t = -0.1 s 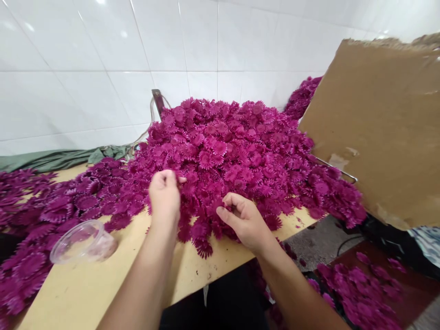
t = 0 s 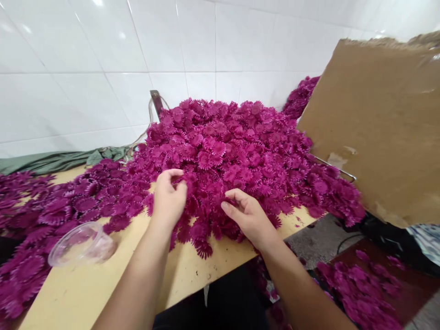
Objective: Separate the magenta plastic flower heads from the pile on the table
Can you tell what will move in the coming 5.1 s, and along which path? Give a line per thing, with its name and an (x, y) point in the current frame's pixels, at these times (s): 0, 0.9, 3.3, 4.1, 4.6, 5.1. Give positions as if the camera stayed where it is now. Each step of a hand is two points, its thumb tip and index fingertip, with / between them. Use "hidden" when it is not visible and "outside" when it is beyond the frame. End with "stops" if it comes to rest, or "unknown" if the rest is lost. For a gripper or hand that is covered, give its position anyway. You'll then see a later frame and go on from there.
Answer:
black thermos flask: (5, 249) (5, 249) outside outside outside outside
left hand: (183, 179)/(181, 172) (183, 177)/(186, 183) outside outside outside outside
right hand: (220, 205)/(223, 205) (211, 206)/(221, 211) unknown

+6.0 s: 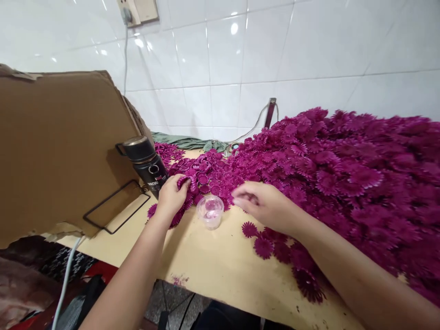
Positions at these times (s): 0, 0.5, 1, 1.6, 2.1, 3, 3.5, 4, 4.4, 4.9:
bunch of magenta flower heads: (184, 184) (196, 176) hidden hidden hidden hidden hidden hidden hidden hidden
magenta plastic flower head: hidden hidden hidden (314, 218) (342, 231) (370, 234) hidden hidden hidden hidden
left hand: (188, 180)/(189, 180) (199, 176)/(199, 174) (195, 173)/(198, 168) (316, 217)/(308, 217) (341, 230)/(342, 229) (369, 227)/(369, 225) (358, 205)/(338, 202) outside/(438, 259) (361, 203)/(358, 202) outside
right hand: (235, 200)/(231, 200) (210, 176)/(210, 175) (246, 172)/(251, 183) (313, 221)/(313, 225) (344, 229)/(333, 229) (375, 239)/(369, 249) (407, 259)/(399, 265) outside outside/(432, 288) outside

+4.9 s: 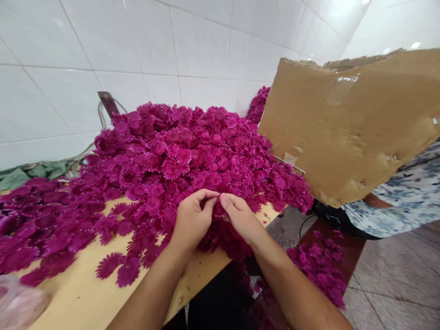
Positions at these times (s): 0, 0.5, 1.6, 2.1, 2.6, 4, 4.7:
magenta plastic flower head: hidden hidden (166, 175) (203, 196) (208, 202) hidden hidden
left hand: (216, 197)/(219, 196) (209, 198)/(212, 189) (174, 178)/(172, 173) (206, 196)/(206, 196) (176, 192)/(177, 178) (203, 209)/(200, 203) (193, 203)/(193, 212)
right hand: (217, 197)/(220, 210) (223, 194)/(226, 202) (216, 195)/(223, 208) (206, 198)/(212, 209) (208, 202)/(207, 199) (199, 194)/(209, 210) (189, 210)/(183, 203)

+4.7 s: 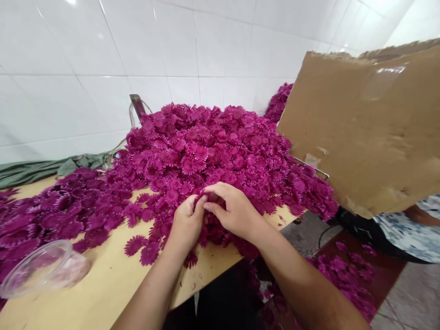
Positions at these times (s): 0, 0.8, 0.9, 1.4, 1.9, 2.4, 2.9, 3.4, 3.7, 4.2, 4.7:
left hand: (210, 197)/(208, 206) (210, 199)/(205, 215) (213, 197)/(210, 205) (210, 191)/(205, 207) (222, 202)/(221, 201) (209, 191)/(206, 206) (215, 204)/(215, 206) (204, 187)/(204, 211) (218, 201)/(216, 207) (205, 193)/(202, 215) (208, 206)/(208, 211)
right hand: (206, 203)/(200, 196) (235, 164)/(242, 166) (230, 171)/(236, 170) (215, 190)/(208, 186) (227, 170)/(225, 174) (204, 199)/(203, 190) (228, 170)/(226, 174) (203, 201)/(197, 194) (223, 175)/(219, 178) (203, 206)/(197, 198) (240, 166)/(235, 161)

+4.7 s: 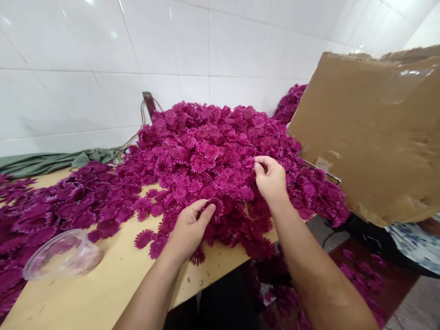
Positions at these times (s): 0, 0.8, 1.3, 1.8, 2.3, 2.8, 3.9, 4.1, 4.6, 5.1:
magenta plastic flower head: (253, 165) (222, 191) hidden hidden hidden hidden hidden hidden hidden hidden
magenta plastic flower head: hidden hidden (258, 169) (219, 197) hidden hidden hidden hidden hidden hidden
magenta plastic flower head: hidden hidden hidden hidden (247, 185) (234, 192) (246, 195) (238, 194) (252, 182) (240, 193)
left hand: (218, 205)/(217, 210) (225, 201)/(222, 206) (216, 201)/(209, 213) (223, 196)/(212, 213) (217, 198)/(214, 191) (223, 200)/(219, 207) (222, 191)/(211, 207) (225, 191)/(218, 203) (217, 192)/(216, 194) (240, 196)/(241, 194)
right hand: (250, 167)/(245, 161) (224, 189)/(227, 196) (259, 163)/(260, 171) (217, 198)/(218, 199) (247, 183)/(251, 183) (241, 185)/(242, 189) (242, 194)/(242, 199) (232, 195)/(237, 206) (247, 184)/(247, 184) (239, 184)/(245, 203)

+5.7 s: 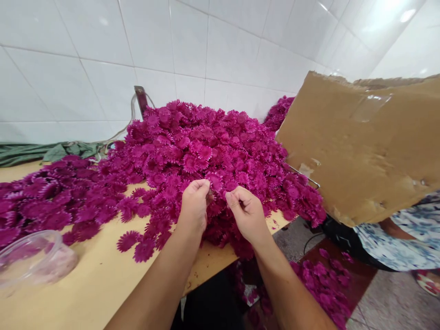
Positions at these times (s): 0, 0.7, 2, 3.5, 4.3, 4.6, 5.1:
left hand: (214, 183)/(207, 186) (205, 182)/(201, 187) (219, 195)/(215, 205) (219, 196)/(210, 211) (215, 199)/(212, 203) (213, 199)/(203, 214) (202, 200)/(199, 193)
right hand: (228, 193)/(237, 210) (244, 186)/(244, 182) (218, 191)/(219, 194) (220, 187)/(224, 189) (228, 185)/(228, 177) (201, 206)/(202, 205) (237, 178)/(237, 184)

